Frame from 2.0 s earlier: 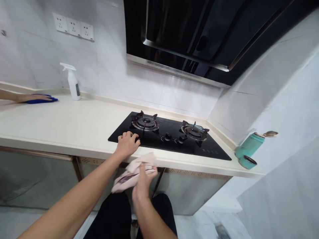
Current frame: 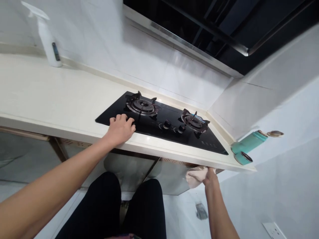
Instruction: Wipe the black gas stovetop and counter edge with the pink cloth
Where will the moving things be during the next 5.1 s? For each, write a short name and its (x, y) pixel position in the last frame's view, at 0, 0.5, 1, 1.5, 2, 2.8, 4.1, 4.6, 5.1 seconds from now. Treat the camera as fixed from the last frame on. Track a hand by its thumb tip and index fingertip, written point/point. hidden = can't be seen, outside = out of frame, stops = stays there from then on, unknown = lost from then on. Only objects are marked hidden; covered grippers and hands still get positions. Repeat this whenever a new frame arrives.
pink cloth: hidden hidden (90, 165) (149, 172) (172, 156) (158, 144) (33, 160) (64, 155) (104, 161)
left hand: (134, 125)/(132, 122) (135, 127)/(134, 125) (136, 128)/(134, 126) (134, 127)/(134, 125) (134, 127)/(133, 125) (180, 159)/(178, 140) (33, 139)/(27, 140) (58, 144)/(33, 150) (103, 157)/(92, 150)

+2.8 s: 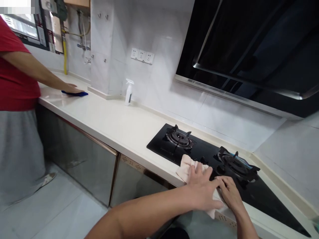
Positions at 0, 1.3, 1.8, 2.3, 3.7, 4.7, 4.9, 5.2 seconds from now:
pink cloth: (197, 178) (109, 166) (123, 167) (145, 181) (135, 178) (153, 140) (150, 143) (150, 146)
left hand: (225, 205)/(220, 180) (114, 150)/(110, 151) (123, 157)/(110, 158) (144, 177)/(139, 168) (136, 172)/(132, 168) (164, 140)/(165, 131) (162, 142)/(160, 136) (160, 145)/(160, 138)
right hand: (218, 178)/(216, 179) (216, 182)/(213, 181) (216, 183)/(212, 182) (215, 183)/(212, 182) (216, 182)/(216, 184) (213, 178)/(210, 180) stops

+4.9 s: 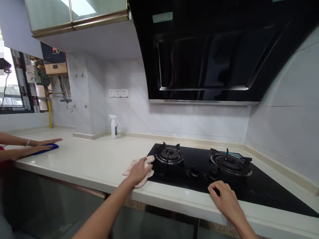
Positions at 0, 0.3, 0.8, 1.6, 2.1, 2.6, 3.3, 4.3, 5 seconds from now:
pink cloth: (140, 171) (140, 174) (147, 158) (178, 180) (183, 171) (149, 173) (99, 177) (195, 203) (107, 173)
left hand: (151, 166)/(149, 159) (149, 170)/(149, 161) (157, 153)/(150, 150) (191, 182)/(189, 170) (191, 169)/(192, 161) (154, 171)/(157, 161) (108, 170)/(106, 164) (214, 215)/(205, 187) (118, 168)/(113, 160)
right hand: (210, 188)/(210, 191) (209, 189)/(209, 192) (210, 189)/(210, 190) (210, 189)/(209, 189) (211, 188)/(211, 189) (212, 190)/(212, 191) (212, 192)/(213, 192) (218, 189)/(217, 190) (214, 190)/(214, 191)

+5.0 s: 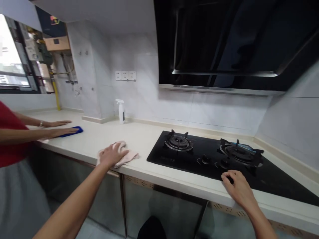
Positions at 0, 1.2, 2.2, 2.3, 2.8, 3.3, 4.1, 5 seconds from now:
pink cloth: (119, 155) (192, 176) (250, 189) (261, 191) (236, 169) (225, 160) (214, 147) (200, 154)
left hand: (129, 151)/(123, 144) (190, 168)/(188, 162) (166, 159)/(165, 154) (166, 159)/(164, 154) (166, 161)/(165, 156) (166, 164)/(166, 158) (170, 167)/(169, 158) (169, 163)/(168, 158)
right hand: (223, 176)/(222, 177) (205, 165)/(200, 162) (249, 184)/(243, 179) (258, 184)/(253, 179) (231, 161)/(225, 159) (222, 154)/(217, 156) (205, 141)/(206, 140) (196, 154)/(197, 154)

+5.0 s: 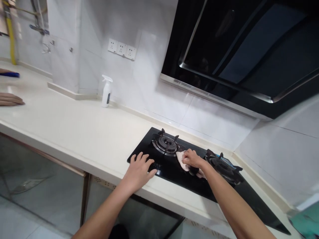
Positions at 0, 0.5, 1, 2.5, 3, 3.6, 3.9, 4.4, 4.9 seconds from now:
pink cloth: (187, 163) (188, 163) (198, 164) (205, 168) (208, 170) (196, 165) (195, 165) (194, 158) (184, 161)
right hand: (183, 161)/(184, 162) (185, 167)/(186, 163) (197, 167)/(195, 167) (200, 161)/(199, 160) (202, 162)/(200, 164) (200, 174)/(201, 174) (199, 177)/(198, 172) (190, 160)/(194, 164) (179, 162)/(181, 164)

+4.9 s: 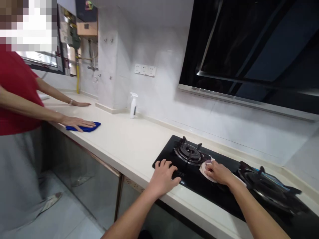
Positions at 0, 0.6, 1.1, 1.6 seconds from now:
pink cloth: (210, 171) (189, 176) (208, 190) (280, 228)
left hand: (179, 178)/(177, 170) (180, 180)/(177, 163) (178, 173)/(175, 165) (178, 174)/(175, 166)
right hand: (205, 171)/(208, 174) (186, 185)/(189, 186) (201, 192)/(201, 180) (284, 230)/(280, 216)

